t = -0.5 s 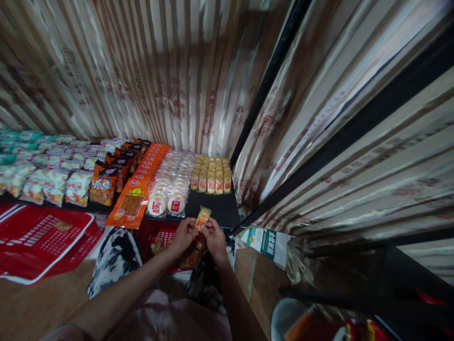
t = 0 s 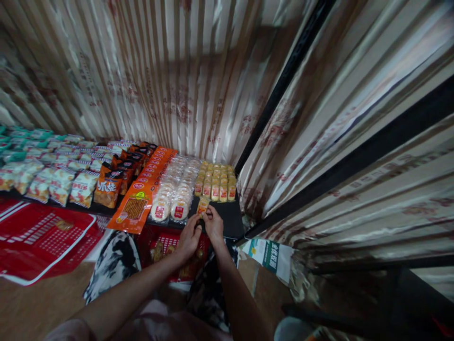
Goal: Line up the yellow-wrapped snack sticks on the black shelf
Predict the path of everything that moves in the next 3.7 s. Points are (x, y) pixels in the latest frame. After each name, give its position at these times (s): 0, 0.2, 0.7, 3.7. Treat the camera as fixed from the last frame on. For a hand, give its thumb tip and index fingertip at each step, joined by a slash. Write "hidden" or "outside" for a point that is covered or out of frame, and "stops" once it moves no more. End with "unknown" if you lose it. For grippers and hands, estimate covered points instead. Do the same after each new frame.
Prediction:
yellow-wrapped snack stick: (203, 206) (201, 202) (199, 196) (198, 194)
left hand: (198, 226)/(201, 217) (200, 219)/(201, 211) (201, 210)/(200, 203) unknown
right hand: (204, 213)/(204, 206) (202, 209)/(204, 202) (201, 203)/(202, 196) unknown

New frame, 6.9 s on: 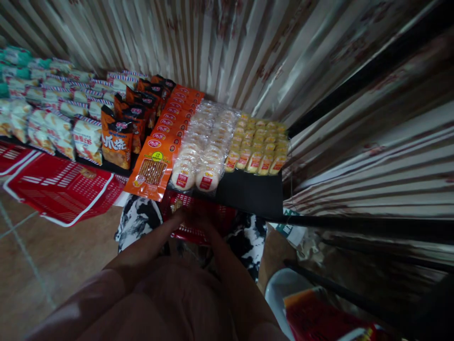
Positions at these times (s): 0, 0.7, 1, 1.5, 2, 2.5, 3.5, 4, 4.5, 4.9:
yellow-wrapped snack stick: hidden (194, 212) (197, 215) (203, 219) (208, 221) (222, 225) (241, 220) (244, 211) (246, 191) (246, 175)

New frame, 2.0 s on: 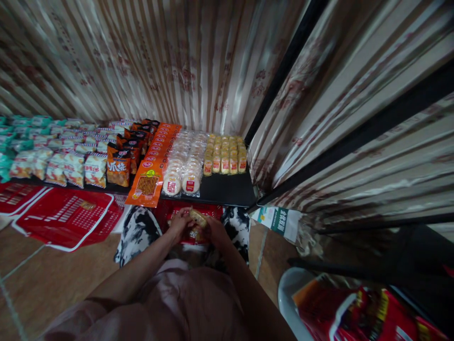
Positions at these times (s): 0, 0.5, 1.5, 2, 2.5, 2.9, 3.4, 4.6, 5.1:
yellow-wrapped snack stick: (198, 219) (208, 216) (221, 209) (224, 202) (222, 187) (221, 176) (219, 169) stops
left hand: (194, 218)/(191, 210) (197, 217)/(199, 209) (219, 218)/(215, 213) (215, 213)/(219, 206) (214, 202)/(218, 193) (216, 190)/(218, 180) (218, 184)/(221, 175) (210, 195)/(216, 195) (186, 248)/(189, 241)
right hand: (206, 216)/(202, 219) (215, 217)/(212, 211) (222, 213)/(223, 206) (223, 207)/(225, 197) (220, 192)/(224, 182) (220, 181)/(224, 173) (220, 175)/(222, 166) (223, 185)/(223, 179) (190, 242)/(187, 239)

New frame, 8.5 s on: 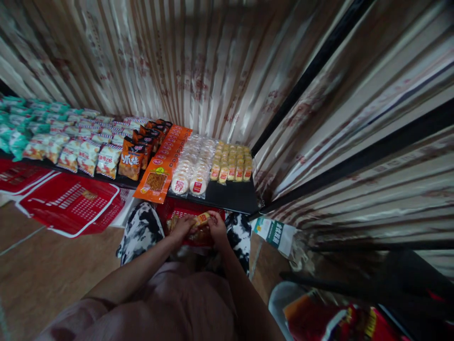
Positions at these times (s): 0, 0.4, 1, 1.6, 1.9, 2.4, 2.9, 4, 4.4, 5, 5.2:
yellow-wrapped snack stick: (201, 220) (205, 219) (209, 220) (218, 214) (226, 204) (233, 192) (233, 184) (233, 177) stops
left hand: (195, 220)/(196, 220) (198, 221)/(199, 216) (204, 214)/(206, 210) (217, 208)/(218, 204) (222, 205)/(224, 200) (230, 199)/(233, 194) (232, 192)/(233, 185) (234, 186)/(236, 182) (233, 189)/(237, 182) (232, 189)/(237, 187) (231, 192)/(235, 189)
right hand: (208, 217)/(207, 213) (213, 219)/(212, 213) (215, 225)/(213, 219) (218, 221)/(220, 210) (226, 211)/(230, 204) (234, 197)/(237, 191) (235, 192)/(238, 183) (236, 187)/(237, 177) (236, 184)/(235, 178) (233, 190)/(234, 177) (232, 193)/(231, 180)

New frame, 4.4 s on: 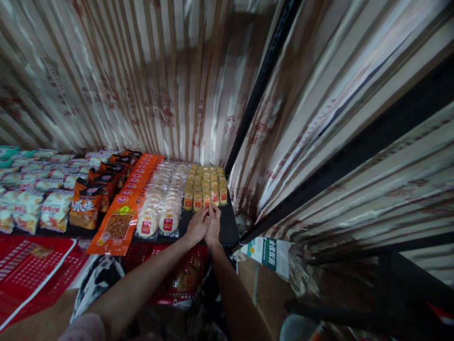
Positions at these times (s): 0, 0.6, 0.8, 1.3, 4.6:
left hand: (206, 219)/(211, 210) (205, 220)/(210, 215) (203, 224)/(208, 219) (183, 257)/(188, 260) (157, 266)/(159, 266)
right hand: (209, 212)/(209, 205) (208, 219)/(207, 204) (206, 223)/(203, 208) (186, 256)/(181, 246) unknown

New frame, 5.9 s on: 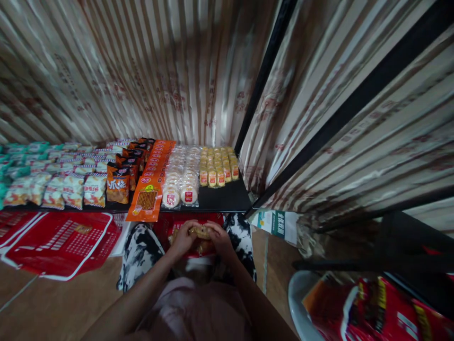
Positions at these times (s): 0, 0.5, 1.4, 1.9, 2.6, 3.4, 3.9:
yellow-wrapped snack stick: (201, 231) (210, 229) (220, 222) (225, 212) (230, 194) (232, 179) (232, 178)
left hand: (194, 234)/(200, 228) (204, 227)/(207, 220) (217, 219)/(216, 217) (223, 217)/(220, 214) (226, 205)/(226, 196) unknown
right hand: (208, 230)/(204, 226) (212, 233)/(209, 228) (231, 218)/(224, 220) (228, 214)/(226, 211) (231, 200)/(230, 191) (235, 185)/(236, 178) (234, 185)/(236, 176)

